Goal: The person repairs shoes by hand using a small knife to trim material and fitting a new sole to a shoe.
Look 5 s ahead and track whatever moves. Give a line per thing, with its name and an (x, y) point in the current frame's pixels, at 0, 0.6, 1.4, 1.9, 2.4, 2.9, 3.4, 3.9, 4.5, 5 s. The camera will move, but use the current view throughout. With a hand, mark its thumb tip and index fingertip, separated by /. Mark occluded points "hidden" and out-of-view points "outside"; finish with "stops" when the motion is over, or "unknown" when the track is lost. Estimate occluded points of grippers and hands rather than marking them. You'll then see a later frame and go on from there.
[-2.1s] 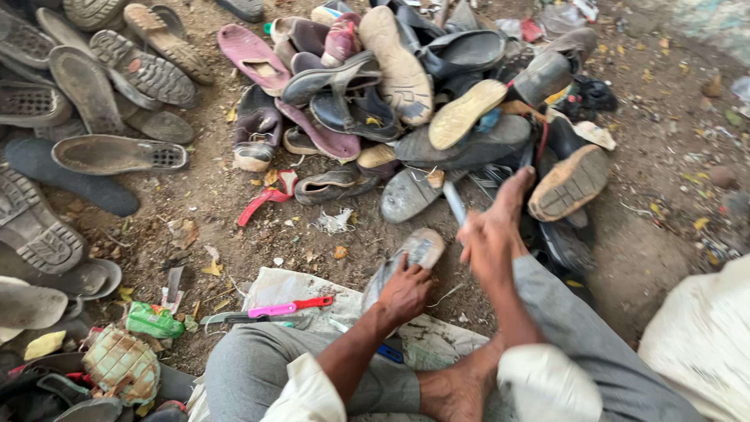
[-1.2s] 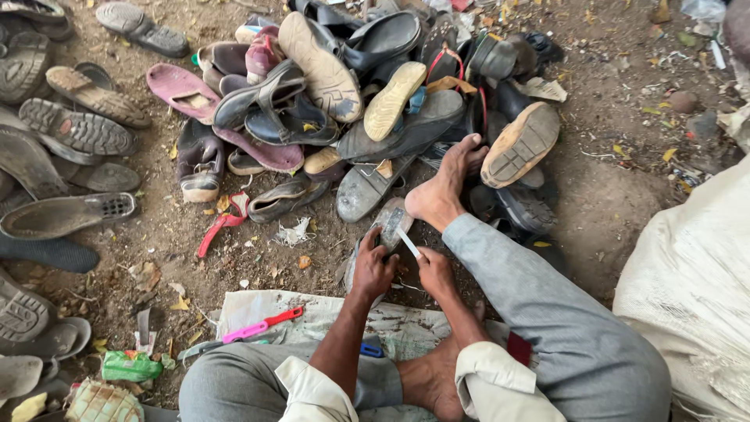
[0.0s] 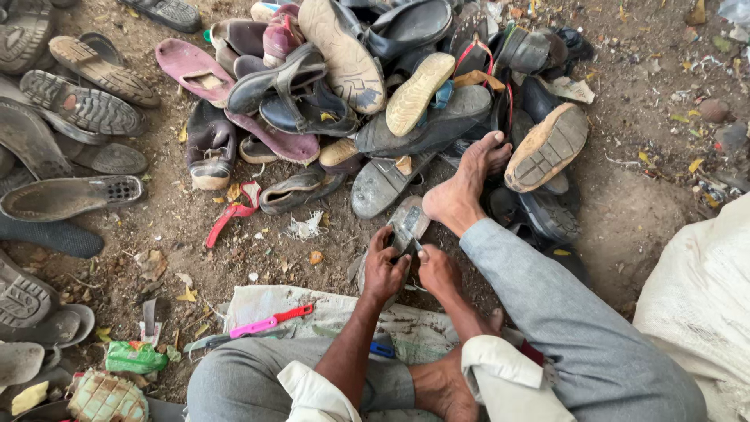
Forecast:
small knife with red handle: (418, 247) (412, 275) (401, 230) (392, 227) (389, 230) (395, 247) (437, 255) (416, 290) (412, 297) (409, 312)
worn light grey sandal: (396, 238) (399, 240) (392, 260) (402, 272) (404, 269) (412, 271) (398, 251) (395, 247) (396, 252) (395, 258)
left hand: (409, 260)/(404, 262) (394, 247)/(389, 249) (359, 215)/(366, 221) (364, 223)/(365, 225) (360, 231)/(361, 233) (311, 242)/(317, 247) (426, 303)/(420, 297) (395, 295)/(395, 295) (397, 299)/(397, 297) (395, 289)/(396, 286)
right hand: (422, 256)/(423, 258) (414, 273)/(412, 270) (413, 242)/(411, 235) (408, 247)/(398, 227) (404, 250)/(397, 234) (404, 259)/(403, 247) (446, 267)/(444, 261) (420, 293)/(417, 289) (417, 304)/(416, 304) (414, 319)/(413, 318)

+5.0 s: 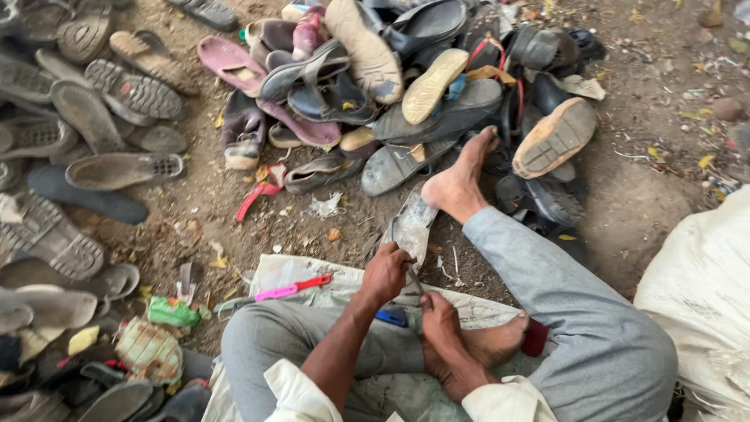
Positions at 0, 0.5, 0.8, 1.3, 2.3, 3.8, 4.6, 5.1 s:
small knife with red handle: (420, 290) (493, 265) (696, 295) (547, 162) (425, 258) (444, 213) (427, 229) (426, 238)
worn light grey sandal: (408, 234) (418, 237) (460, 359) (460, 359) (418, 218) (390, 196) stops
dark sandal strap: (397, 241) (397, 241) (397, 241) (397, 241) (393, 230) hidden (407, 222) (407, 221)
left hand: (406, 264)/(407, 262) (402, 255)/(404, 241) (357, 195)/(376, 167) (350, 230)/(375, 203) (398, 254)/(396, 243) (416, 238)/(415, 224) (412, 232)/(405, 224) (411, 226)/(405, 224)
right hand: (424, 297)/(424, 296) (504, 291)/(503, 282) (710, 331)/(693, 318) (546, 173)/(550, 166) (426, 260)/(425, 260) (447, 226)/(445, 227) (431, 236)/(435, 240) (430, 248)/(436, 251)

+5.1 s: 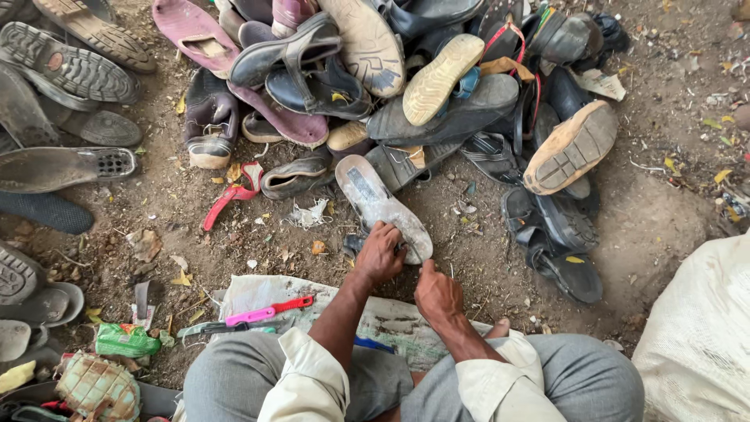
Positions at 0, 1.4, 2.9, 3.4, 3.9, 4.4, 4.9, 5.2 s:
small knife with red handle: (420, 259) (429, 261) (410, 226) (408, 228) stops
worn light grey sandal: (382, 209) (378, 215) (365, 227) stops
left hand: (405, 248)/(398, 245) (411, 242)/(407, 241) (405, 221)/(395, 228) stops
right hand: (424, 271)/(430, 273) (432, 266)/(435, 270) (411, 247)/(414, 232) (410, 249)/(414, 229) (412, 255)/(415, 235) (409, 254)/(412, 233) stops

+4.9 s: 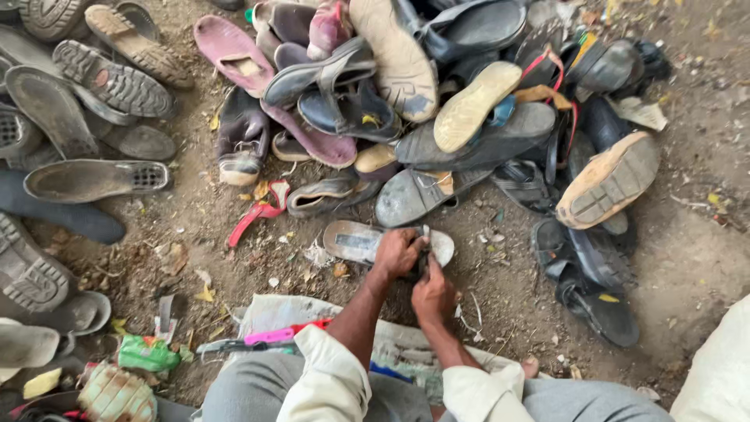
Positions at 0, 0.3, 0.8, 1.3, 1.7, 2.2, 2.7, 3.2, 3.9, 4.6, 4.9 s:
small knife with red handle: (428, 245) (426, 246) (432, 268) (426, 264) (412, 269) (412, 265) (412, 271) (408, 269) (456, 251) (418, 283) (414, 272)
dark sandal strap: (420, 252) (419, 250) (402, 239) (428, 241) (408, 237) (407, 236) (407, 235) (405, 235) (360, 215) (242, 211) (243, 204)
left hand: (427, 236)/(420, 241) (426, 236)/(417, 245) (394, 208)/(395, 223) (420, 268)/(409, 263) (412, 255)/(404, 249) (412, 252)/(407, 250) (411, 250)/(406, 247) (409, 249)/(404, 248) (381, 223)/(378, 228) (240, 232)/(238, 229) (236, 214)/(237, 222)
right hand: (427, 269)/(431, 248) (426, 270)/(430, 253) (432, 269)/(434, 256) (430, 271)/(428, 260) (413, 278)/(412, 273) (414, 269)/(406, 273) (416, 277)/(408, 287) (408, 274)/(407, 283) (452, 270)/(447, 273) (426, 296)/(429, 296) (422, 291)/(424, 293)

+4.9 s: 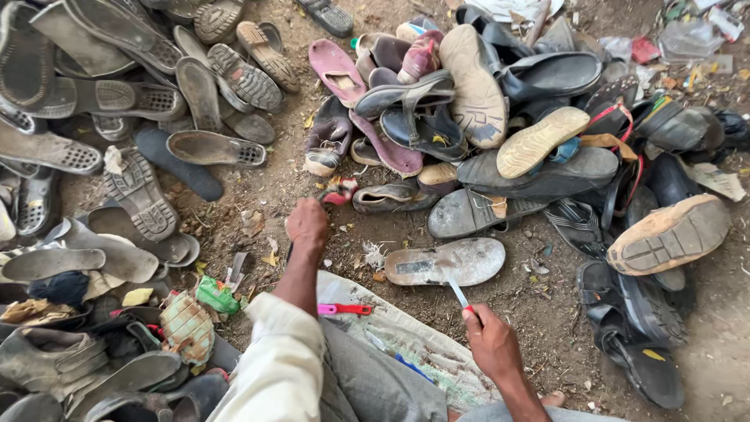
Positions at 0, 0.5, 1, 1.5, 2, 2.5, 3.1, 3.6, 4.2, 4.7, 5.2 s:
small knife with red handle: (461, 297) (468, 299) (458, 293) (491, 300) (545, 290) (606, 300) (680, 312) (683, 336) (485, 304) (507, 295) (467, 288)
worn light grey sandal: (445, 263) (445, 263) (445, 263) (442, 269) (455, 317) (619, 258) outside stops
dark sandal strap: (320, 200) (381, 328) hidden hidden hidden hidden hidden hidden hidden hidden hidden
black lace-up shoe: (648, 305) (648, 305) (648, 305) (648, 305) (648, 305) (653, 311) (659, 318) (587, 300) (447, 273) (475, 292) (477, 264)
left hand: (312, 207)/(310, 215) (361, 334)/(361, 328) (200, 383)/(175, 371) (415, 299)/(414, 253) (419, 337)/(432, 291) (426, 275)/(405, 231) (421, 272)/(410, 243) (433, 275)/(426, 256) (440, 283)/(431, 245) (438, 313)/(440, 309) (449, 287)/(447, 283)
right hand: (466, 316)/(466, 319) (472, 313)/(472, 312) (465, 317)/(467, 314) (489, 311)/(487, 312) (514, 302)/(536, 301) (719, 329)/(720, 338) (639, 329)/(701, 323) (631, 333)/(613, 335) (473, 324)/(471, 321) (502, 321)/(502, 314) (475, 307)/(480, 313)

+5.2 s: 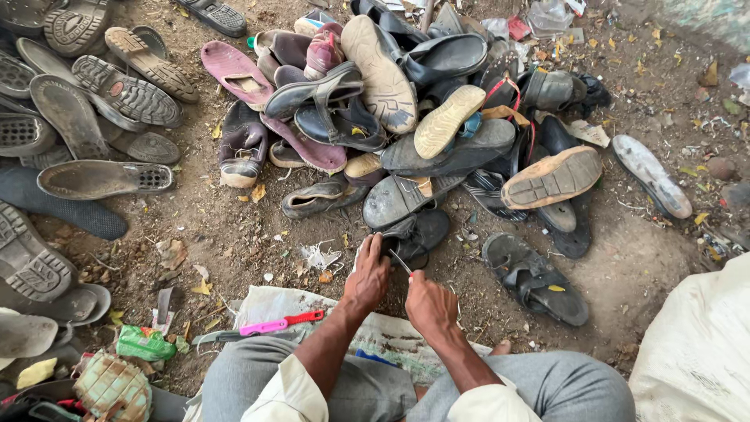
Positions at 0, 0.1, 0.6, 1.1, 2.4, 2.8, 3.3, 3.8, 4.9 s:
small knife with red handle: (402, 264) (397, 258) (404, 276) (407, 279) (400, 277) (395, 279) (396, 282) hidden hidden
black lace-up shoe: (407, 239) (406, 237) (411, 242) (416, 246) (415, 246) (418, 253) (415, 249) (411, 241) (431, 242)
left hand: (386, 267)/(383, 264) (386, 267)/(384, 264) (384, 268)/(383, 267) (396, 267)/(384, 267) (392, 259)/(386, 262) (393, 260)/(387, 261) (392, 258)/(387, 261) (393, 257)/(389, 262) (433, 281)/(429, 276)
right hand: (413, 279)/(418, 283) (406, 269)/(412, 274) (410, 293)/(415, 296) (412, 299)/(415, 301) (402, 282)/(396, 290) (399, 285)/(398, 292) (393, 286)/(386, 290) (395, 297)/(388, 300) (420, 300)/(415, 305)

